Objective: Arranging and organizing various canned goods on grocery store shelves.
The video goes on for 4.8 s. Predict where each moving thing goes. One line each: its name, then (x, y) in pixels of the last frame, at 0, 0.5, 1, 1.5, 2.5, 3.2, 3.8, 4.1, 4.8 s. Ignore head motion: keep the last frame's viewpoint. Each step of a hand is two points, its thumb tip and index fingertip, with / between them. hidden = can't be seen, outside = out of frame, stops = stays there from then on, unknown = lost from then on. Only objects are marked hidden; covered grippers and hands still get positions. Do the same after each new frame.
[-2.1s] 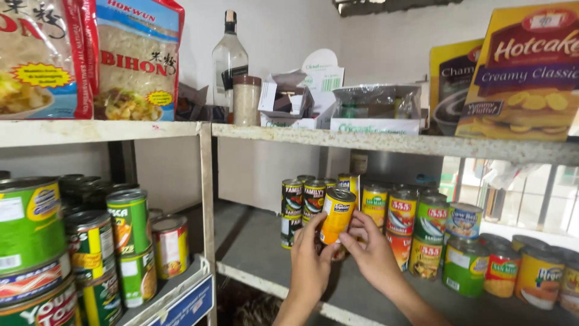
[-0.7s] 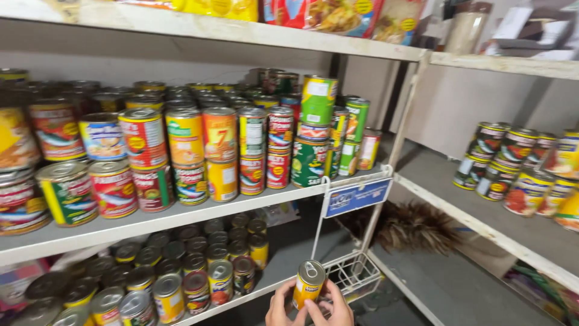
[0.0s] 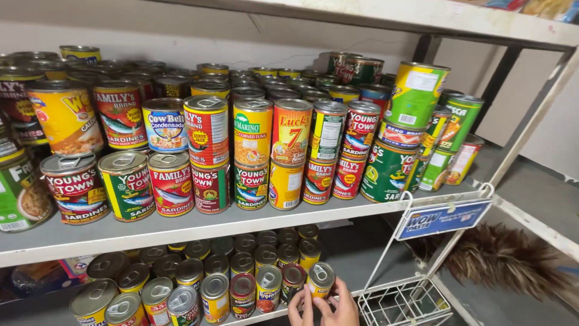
small yellow-orange can: (319, 281) (316, 274) (303, 272) stops
right hand: (316, 300)/(330, 276) (315, 293)/(325, 267) (412, 291)/(423, 272) outside outside outside outside outside outside

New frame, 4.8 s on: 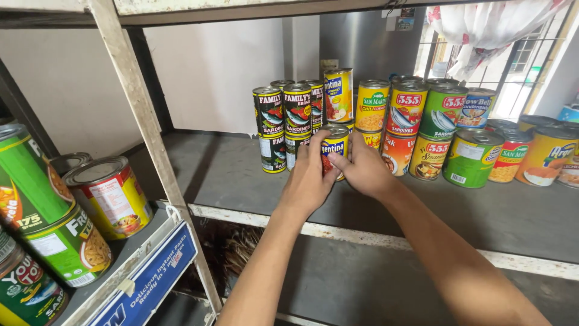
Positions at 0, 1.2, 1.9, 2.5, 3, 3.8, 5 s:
Argentina corned beef can: (334, 152) (337, 163) (295, 252) outside outside outside hidden
left hand: (336, 168)/(326, 130) (337, 174)/(323, 154) (299, 260)/(266, 212) outside outside outside (431, 232)/(422, 192)
right hand: (332, 155)/(346, 142) (334, 166)/(345, 152) (293, 245)/(296, 212) outside outside outside (458, 232)/(459, 200)

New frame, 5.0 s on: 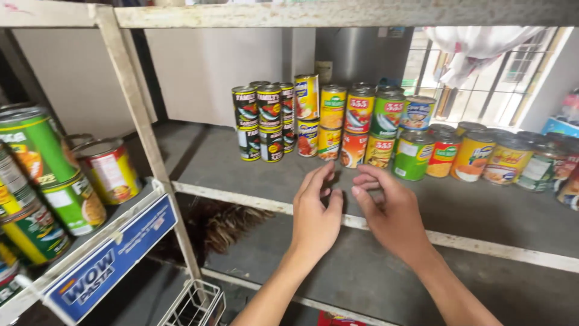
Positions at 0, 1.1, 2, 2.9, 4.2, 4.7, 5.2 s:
green 555 sardines can: (387, 114) (383, 107) (384, 119) (217, 240) outside outside outside
left hand: (337, 191)/(332, 163) (373, 126)/(363, 100) (378, 135)/(369, 105) (221, 270)/(195, 233) outside outside outside
right hand: (356, 192)/(360, 170) (383, 128)/(405, 106) (388, 138)/(401, 109) (233, 259)/(242, 219) outside outside outside

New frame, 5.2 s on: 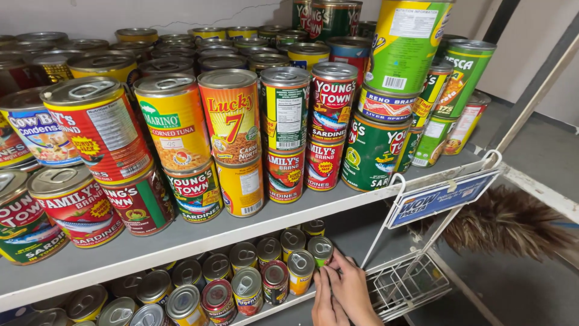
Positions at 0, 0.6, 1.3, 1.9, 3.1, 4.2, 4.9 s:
left hand: (331, 296)/(321, 267) (325, 298)/(323, 268) outside/(423, 281) outside outside outside outside
right hand: (328, 267)/(329, 246) (328, 269)/(329, 263) (436, 302)/(435, 284) outside outside outside outside

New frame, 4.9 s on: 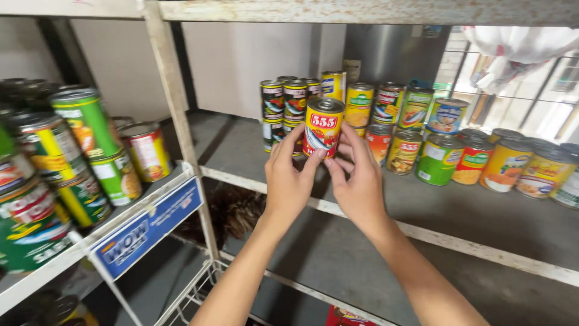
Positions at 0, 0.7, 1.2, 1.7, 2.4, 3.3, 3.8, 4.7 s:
red 555 sardines can: (323, 129) (150, 277) outside outside outside outside stops
left hand: (322, 152)/(303, 125) (166, 301)/(136, 275) outside outside outside (217, 324)/(209, 297) (294, 210)/(292, 199) (295, 123)/(283, 113)
right hand: (327, 161)/(342, 124) (175, 307)/(184, 259) outside outside outside (204, 318)/(192, 291) (293, 212)/(292, 185) (312, 128)/(325, 112)

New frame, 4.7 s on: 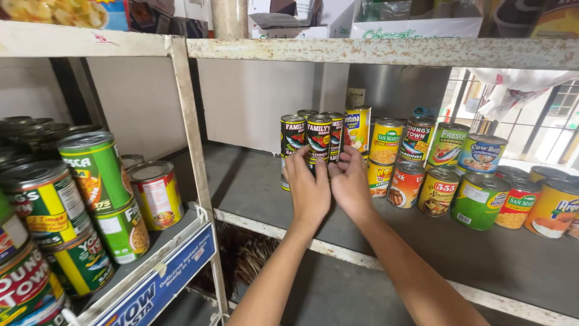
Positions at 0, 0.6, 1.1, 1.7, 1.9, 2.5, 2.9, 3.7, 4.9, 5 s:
black Family's sardines can: (318, 139) (320, 136) (322, 140) (322, 212) (337, 257) outside outside hidden hidden hidden
left hand: (320, 160)/(307, 149) (319, 160)/(306, 139) (326, 161)/(307, 139) (324, 227)/(300, 199) (337, 269)/(313, 231) outside outside unknown
right hand: (333, 163)/(346, 147) (329, 160)/(337, 142) (336, 163)/(335, 141) (332, 231)/(341, 206) (344, 277)/(354, 242) outside outside outside unknown

